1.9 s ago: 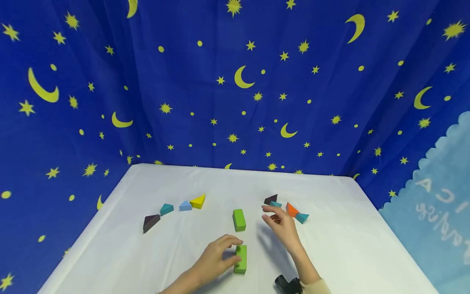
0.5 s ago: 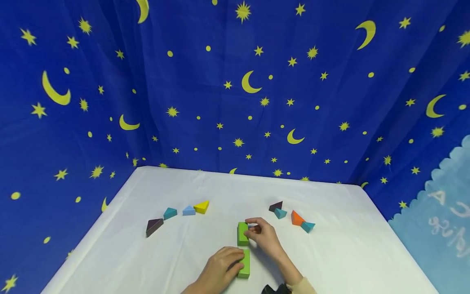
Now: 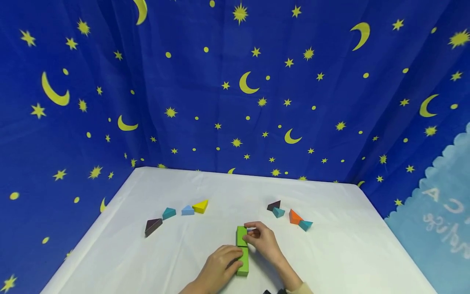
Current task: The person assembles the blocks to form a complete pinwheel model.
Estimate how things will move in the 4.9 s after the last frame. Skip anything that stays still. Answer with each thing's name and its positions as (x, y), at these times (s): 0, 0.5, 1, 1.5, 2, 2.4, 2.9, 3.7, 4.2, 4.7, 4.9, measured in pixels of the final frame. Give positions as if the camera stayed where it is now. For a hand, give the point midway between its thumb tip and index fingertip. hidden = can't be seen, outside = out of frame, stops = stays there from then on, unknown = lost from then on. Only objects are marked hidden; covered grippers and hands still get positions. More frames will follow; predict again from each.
teal triangular block: (278, 212) (278, 212) (278, 212) (278, 212) (276, 213) (275, 214) (270, 215) (266, 215) (259, 216) (249, 219) (244, 222)
left hand: (242, 259) (241, 259) (243, 249) (243, 250) unknown
right hand: (243, 232) (243, 233) (246, 229) (279, 209) (279, 211) (276, 211) (270, 213) (265, 212) (259, 212) (248, 215) (244, 219)

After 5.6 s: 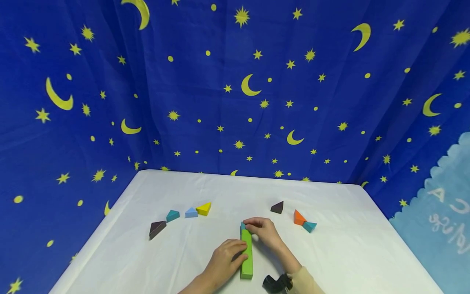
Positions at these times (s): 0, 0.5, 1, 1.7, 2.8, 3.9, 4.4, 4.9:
dark brown triangular block: (278, 207) (277, 208) (277, 208) (269, 212) (254, 214) (249, 225) stops
right hand: (244, 225) (266, 204) (281, 203) (271, 209) (256, 212) (251, 222) (251, 220) (240, 218)

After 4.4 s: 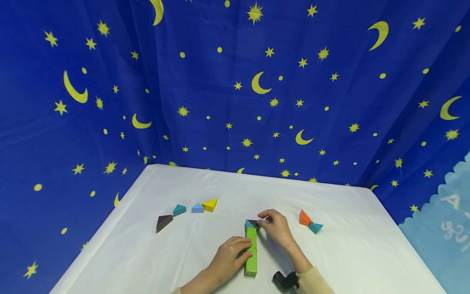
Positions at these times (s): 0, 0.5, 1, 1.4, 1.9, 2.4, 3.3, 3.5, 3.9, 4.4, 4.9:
teal triangular block: (316, 228) (316, 228) (316, 228) (316, 228) (316, 228) (316, 228) (315, 227) (314, 227) (312, 222) (302, 214) (287, 208)
right hand: (257, 218) (246, 215) (245, 220) (250, 214) (294, 201) (322, 216) (319, 226) (318, 226) (315, 221) (305, 212) (290, 206)

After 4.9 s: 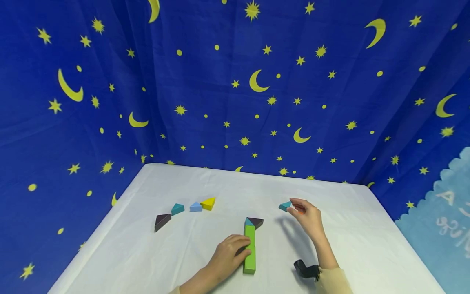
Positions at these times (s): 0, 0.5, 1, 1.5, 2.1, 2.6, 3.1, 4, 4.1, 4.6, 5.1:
teal triangular block: (285, 206) (262, 205) (252, 209) (252, 213) stops
right hand: (288, 205) (263, 202) (253, 206) (252, 209) (251, 212) (252, 211) (252, 211) (303, 207) stops

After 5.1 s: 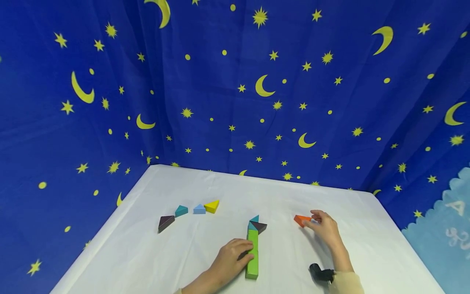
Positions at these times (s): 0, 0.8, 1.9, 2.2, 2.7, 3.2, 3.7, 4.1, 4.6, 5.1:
orange triangular block: (301, 220) (284, 207) (253, 211) stops
left hand: (253, 251) (253, 251) (253, 252) (253, 253) (252, 252) (252, 252) (253, 252) (253, 252) (253, 251) (241, 227)
right hand: (306, 216) (288, 204) (256, 205) (254, 206) (252, 208) (253, 202) (262, 219) (257, 238) (253, 247) (253, 247)

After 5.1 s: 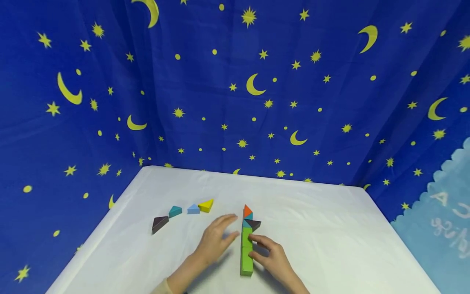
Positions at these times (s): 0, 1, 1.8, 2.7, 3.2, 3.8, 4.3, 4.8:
light blue triangular block: (193, 209) (194, 209) (219, 208) (240, 215) stops
left hand: (235, 225) (194, 208) (219, 207) (239, 213) (238, 210) (239, 209) (230, 204) (207, 198)

